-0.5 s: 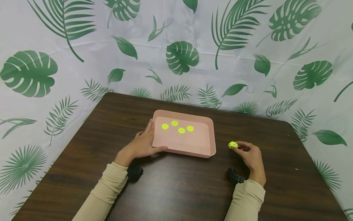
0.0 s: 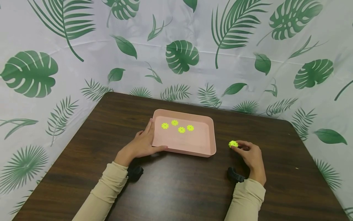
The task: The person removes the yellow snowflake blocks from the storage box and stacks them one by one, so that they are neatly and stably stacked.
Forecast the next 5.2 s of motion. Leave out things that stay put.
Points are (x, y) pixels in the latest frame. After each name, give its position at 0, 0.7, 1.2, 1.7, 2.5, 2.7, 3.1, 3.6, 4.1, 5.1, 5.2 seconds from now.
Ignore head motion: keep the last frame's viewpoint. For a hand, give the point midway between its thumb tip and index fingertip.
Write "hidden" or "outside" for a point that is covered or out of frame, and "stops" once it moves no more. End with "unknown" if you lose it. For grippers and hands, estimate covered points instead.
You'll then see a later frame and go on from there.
yellow snowflake block: (181, 130) (181, 130) (181, 130) (181, 130) (181, 130) (181, 130) (181, 130) (181, 130) (181, 131) (200, 125) (203, 125)
right hand: (236, 144) (238, 141) (228, 129) (204, 123) (182, 127) (182, 129) (182, 131) (182, 131) (182, 132) (201, 126) (203, 127)

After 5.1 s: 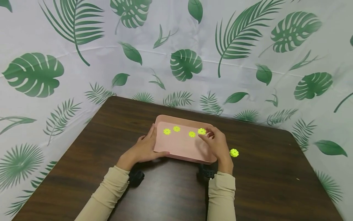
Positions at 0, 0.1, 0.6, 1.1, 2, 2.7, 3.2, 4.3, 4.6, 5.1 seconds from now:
yellow snowflake block: (202, 131) (205, 131) (217, 134) (238, 144) (236, 151) (235, 150) stops
right hand: (203, 132) (205, 133) (218, 135) (238, 144) (239, 150) (237, 150) (237, 150) (242, 138) (226, 126) (198, 122)

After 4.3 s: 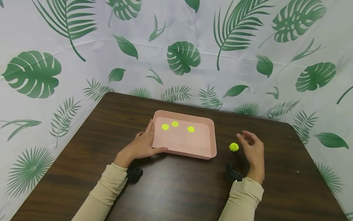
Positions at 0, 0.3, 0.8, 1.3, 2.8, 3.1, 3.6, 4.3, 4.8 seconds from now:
yellow snowflake block: (191, 129) (191, 129) (191, 129) (190, 130) (190, 130) (191, 130) (195, 127) (215, 129) (228, 132)
right hand: (241, 133) (225, 121) (196, 118) (191, 127) (192, 131) (192, 131) (195, 128) (216, 130) (229, 133)

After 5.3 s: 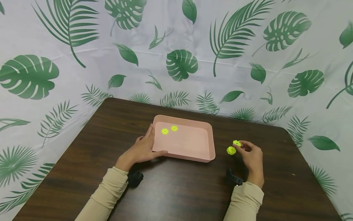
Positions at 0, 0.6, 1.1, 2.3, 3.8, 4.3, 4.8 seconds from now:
yellow snowflake block: (237, 143) (234, 148) (233, 147) (230, 150) stops
right hand: (238, 143) (235, 147) (235, 148) (238, 142) (167, 123) (165, 132) (166, 132)

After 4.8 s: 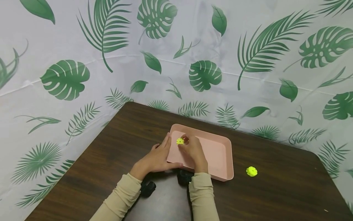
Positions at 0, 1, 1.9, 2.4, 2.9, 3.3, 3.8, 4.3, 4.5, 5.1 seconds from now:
yellow snowflake block: (180, 141) (180, 141) (197, 138) (205, 140) (215, 142) (222, 145) (233, 149) (241, 151) (246, 153) (257, 161)
right hand: (182, 142) (181, 143) (198, 139) (205, 140) (215, 143) (223, 146) (235, 149) (243, 152) (247, 154) (257, 161)

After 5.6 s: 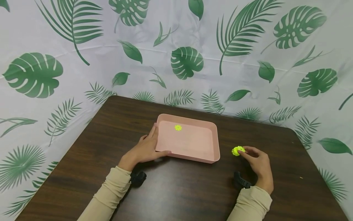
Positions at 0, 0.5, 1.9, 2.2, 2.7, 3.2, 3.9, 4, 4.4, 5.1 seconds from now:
right hand: (243, 149) (241, 149) (243, 143) (235, 132) (212, 122) (179, 121) (179, 129) stops

